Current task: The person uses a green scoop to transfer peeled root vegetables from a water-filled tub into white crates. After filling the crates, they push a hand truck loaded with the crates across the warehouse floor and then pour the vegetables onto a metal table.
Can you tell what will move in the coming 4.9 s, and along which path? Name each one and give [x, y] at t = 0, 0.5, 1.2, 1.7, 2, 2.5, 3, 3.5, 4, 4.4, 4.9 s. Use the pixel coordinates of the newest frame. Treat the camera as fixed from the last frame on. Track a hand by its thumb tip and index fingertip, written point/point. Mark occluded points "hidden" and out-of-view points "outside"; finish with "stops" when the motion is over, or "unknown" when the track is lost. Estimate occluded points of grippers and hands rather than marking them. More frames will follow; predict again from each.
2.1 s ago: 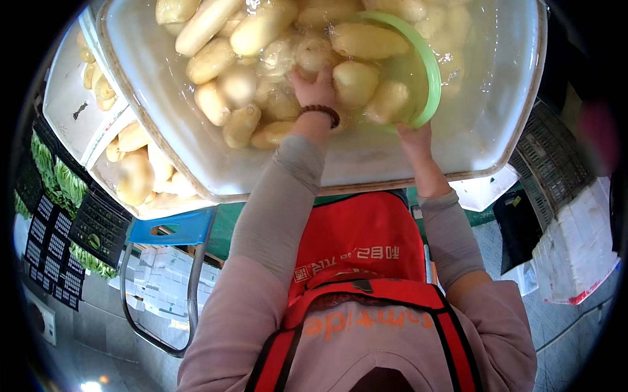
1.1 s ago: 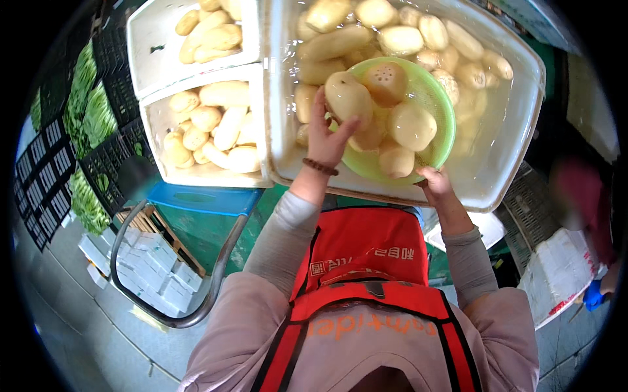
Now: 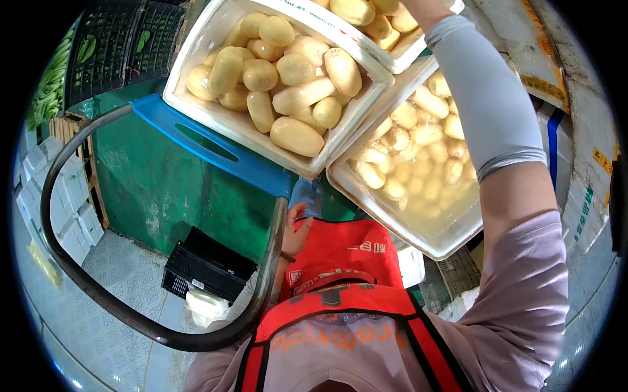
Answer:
green plastic colander scoop: [465, 78] [487, 131] [425, 203] [425, 195] [420, 190] [425, 191] [424, 193] [417, 194] [434, 167] [444, 33] [472, 86]
bunch of peeled potatoes: hidden hidden hidden hidden hidden hidden [408, 192] [421, 187] [448, 166] [434, 23] hidden
left hand: [311, 219]/[305, 202] [326, 215]/[323, 201] [366, 180]/[354, 164] [363, 158]/[343, 157] [384, 171]/[370, 172] [366, 150]/[342, 138] [401, 180]/[383, 171] [422, 196]/[423, 171] [448, 189]/[449, 149] [372, 195]/[353, 162] [302, 227]/[294, 212]
right hand: outside [493, 173]/[504, 167] [418, 227]/[438, 217] [414, 221]/[438, 213] [410, 215]/[435, 207] [417, 216]/[441, 207] [417, 219]/[438, 211] [420, 223]/[418, 213] [440, 213]/[438, 197] [464, 65]/[470, 53] outside

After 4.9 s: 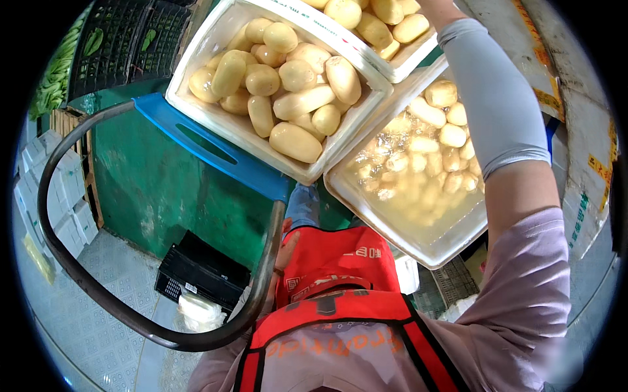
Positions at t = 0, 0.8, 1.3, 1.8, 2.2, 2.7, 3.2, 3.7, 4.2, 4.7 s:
green plastic colander scoop: [461, 90] [484, 152] [451, 192] [422, 188] [422, 187] [416, 187] [411, 187] [411, 187] [405, 186] [403, 189]
bunch of peeled potatoes: hidden hidden hidden hidden hidden hidden hidden [390, 172] [401, 189] [397, 185]
left hand: [297, 234]/[289, 220] [331, 219]/[325, 204] [376, 151]/[370, 126] [381, 124]/[363, 101] [395, 142]/[376, 131] [366, 153]/[345, 132] [350, 158]/[333, 141] [370, 150]/[344, 141] [390, 178]/[378, 161] [386, 189]/[368, 176]
right hand: outside [484, 191]/[494, 185] [433, 218]/[458, 224] [407, 215]/[431, 216] [412, 211]/[435, 213] [399, 214]/[425, 215] [398, 217]/[425, 212] [400, 217]/[428, 210] [406, 218]/[424, 206] [409, 220]/[410, 209]

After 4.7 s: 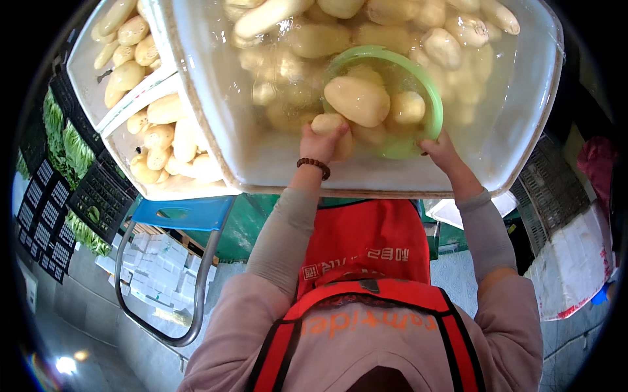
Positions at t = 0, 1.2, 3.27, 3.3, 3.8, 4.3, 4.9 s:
green plastic colander scoop: [386, 102] [90, 64] [486, 35] [485, 38] [460, 47] [458, 58] [451, 71]
bunch of peeled potatoes: [367, 106] [98, 77] hidden hidden hidden hidden hidden
left hand: [344, 127]/[321, 122] [261, 239]/[248, 221] [439, 18]/outside [435, 18]/outside [443, 35]/[479, 41] [437, 48]/[477, 40] [427, 61]/[459, 52]

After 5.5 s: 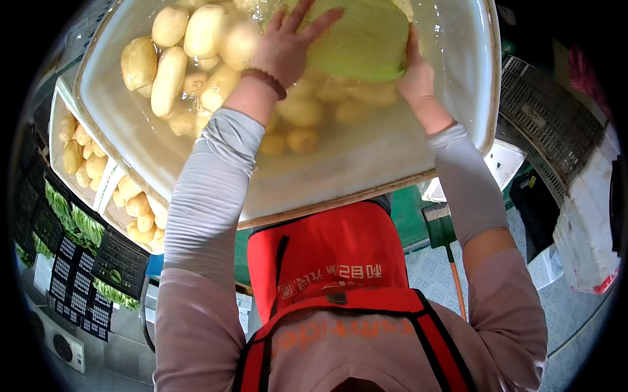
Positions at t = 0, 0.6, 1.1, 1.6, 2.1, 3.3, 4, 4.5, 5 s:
green plastic colander scoop: [351, 37] [341, 12] [328, 16] [325, 14] [334, 27] [331, 38] [312, 69] [243, 125] [85, 148]
bunch of peeled potatoes: hidden hidden hidden hidden hidden [295, 63] [291, 87] [251, 127] [68, 201]
left hand: [309, 47]/[332, 14] [305, 26]/outside [286, 37]/[263, 7] [278, 90]/[227, 100] [281, 96]/[255, 96] [295, 100]/[254, 93] [217, 98]/[223, 93] [171, 171]/[179, 147] [152, 278]/[147, 259]
right hand: [390, 61]/[414, 25] [390, 29]/outside [384, 14]/outside [380, 27]/outside [370, 55]/[377, 65] [355, 66]/[360, 68] [349, 88]/[346, 86] [327, 153]/[319, 134] [110, 145]/[116, 139]

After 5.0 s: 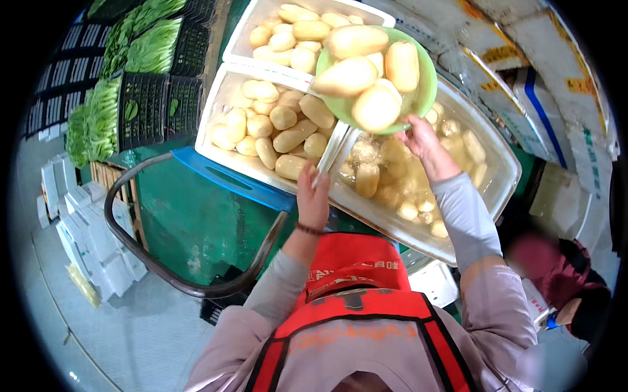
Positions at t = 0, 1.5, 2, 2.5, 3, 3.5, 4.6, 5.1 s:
green plastic colander scoop: [378, 78] [350, 13] outside outside [309, 44] [458, 200] [420, 175] [411, 176]
bunch of peeled potatoes: [371, 75] [280, 25] [262, 45] [262, 45] hidden hidden hidden hidden
left hand: [325, 176]/[312, 160] [261, 267]/[260, 263] [266, 275]/[265, 272] [265, 273]/[264, 271] [236, 255]/[236, 253] [156, 253]/[121, 226] [123, 225]/[108, 201] [123, 225]/[108, 200]
right hand: [404, 116]/[401, 116] outside outside [294, 27]/[302, 17] [339, 78]/[355, 71] [448, 214]/[455, 212] [428, 198]/[444, 186] [405, 201]/[404, 201]

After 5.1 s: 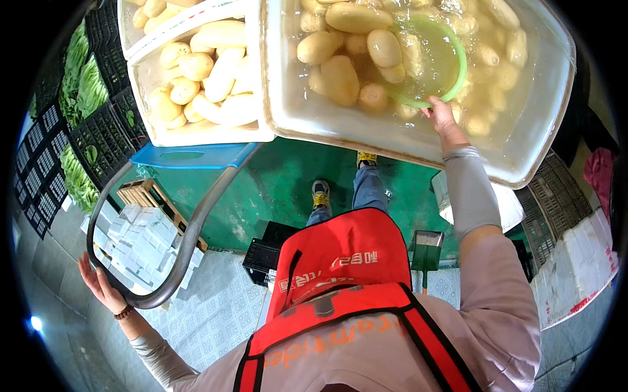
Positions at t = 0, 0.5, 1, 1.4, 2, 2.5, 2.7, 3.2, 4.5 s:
green plastic colander scoop: [422, 61] [419, 55] [321, 2] [167, 21] [128, 65] [384, 3] [471, 92] [439, 66] [439, 66]
bunch of peeled potatoes: [394, 55] [398, 44] [210, 47] [73, 225] [83, 258] hidden hidden hidden hidden
left hand: [95, 270]/[80, 258] [101, 266]/[83, 256] [106, 257]/[85, 254] [105, 258]/[82, 260] [98, 260]/[78, 258] [101, 247]/[86, 240] [101, 243]/[88, 235] [99, 244]/[91, 229] [134, 247]/[120, 238]
right hand: [426, 97]/[426, 98] [434, 98]/[432, 95] [375, 53]/[373, 48] [163, 31]/[156, 7] [109, 68]/[88, 68] [425, 57]/[440, 39] [487, 122]/[486, 116] [432, 162]/[435, 154] [370, 280]/[375, 274]

